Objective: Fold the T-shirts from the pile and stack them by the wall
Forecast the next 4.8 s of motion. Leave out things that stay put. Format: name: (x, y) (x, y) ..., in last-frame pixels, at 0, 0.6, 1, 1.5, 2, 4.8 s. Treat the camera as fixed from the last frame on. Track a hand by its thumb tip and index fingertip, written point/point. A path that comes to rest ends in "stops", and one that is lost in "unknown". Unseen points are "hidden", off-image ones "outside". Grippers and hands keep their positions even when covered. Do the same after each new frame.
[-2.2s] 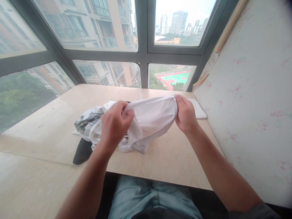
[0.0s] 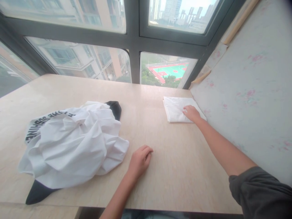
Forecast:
left hand: (149, 153)/(154, 154) (149, 153)/(153, 154) (149, 153)/(153, 154) (149, 153)/(153, 154) (148, 152)/(153, 153) (122, 149)/(128, 139)

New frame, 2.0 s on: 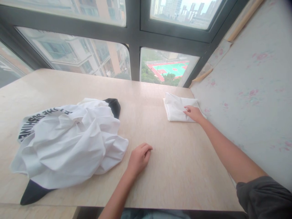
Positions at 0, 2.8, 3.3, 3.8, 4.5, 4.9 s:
white T-shirt with small chest logo: (182, 109) hidden hidden (54, 129) (68, 138) (68, 138)
left hand: (148, 151)/(153, 152) (122, 149)/(127, 138) unknown

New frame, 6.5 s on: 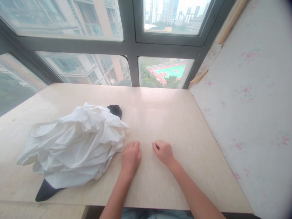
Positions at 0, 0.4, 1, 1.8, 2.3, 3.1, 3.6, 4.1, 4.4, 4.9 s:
white T-shirt with small chest logo: (75, 141) (75, 141) (75, 141) (89, 142) (157, 141) (165, 151) (161, 150) (161, 159) (163, 156) (165, 156)
left hand: (139, 147)/(140, 149) (145, 153)/(147, 155) (147, 157)/(150, 156) (95, 115)/(88, 112) (205, 195)/(229, 193) (139, 158)/(138, 153) (136, 168)/(137, 165) (171, 215)/(168, 183) (181, 207)/(190, 194) (142, 148)/(149, 137)
right hand: (154, 143)/(157, 150) (154, 144)/(152, 145) stops

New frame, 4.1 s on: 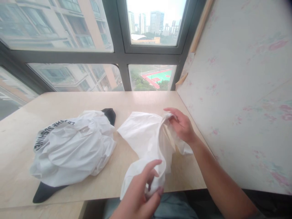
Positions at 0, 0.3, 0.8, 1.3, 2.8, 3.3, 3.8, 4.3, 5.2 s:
white T-shirt with small chest logo: (150, 146) (153, 146) (156, 148) (161, 153) hidden hidden (153, 138) (152, 140) (152, 136)
left hand: (157, 185)/(156, 163) (168, 183)/(175, 171) (135, 144)/(141, 133) (136, 137)/(143, 134) unknown
right hand: (169, 118)/(164, 111) (157, 130)/(155, 121) (183, 160)/(181, 159) (184, 153)/(181, 150) unknown

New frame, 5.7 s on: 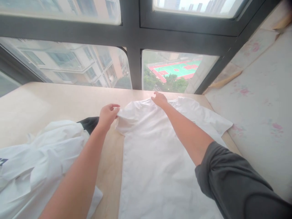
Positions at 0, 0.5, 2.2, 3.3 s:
white T-shirt with small chest logo: (164, 158) (166, 160) (169, 169) (167, 183)
right hand: (153, 98)/(153, 95) (155, 100)/(152, 96) (139, 109)/(140, 106) (193, 160)/(191, 147)

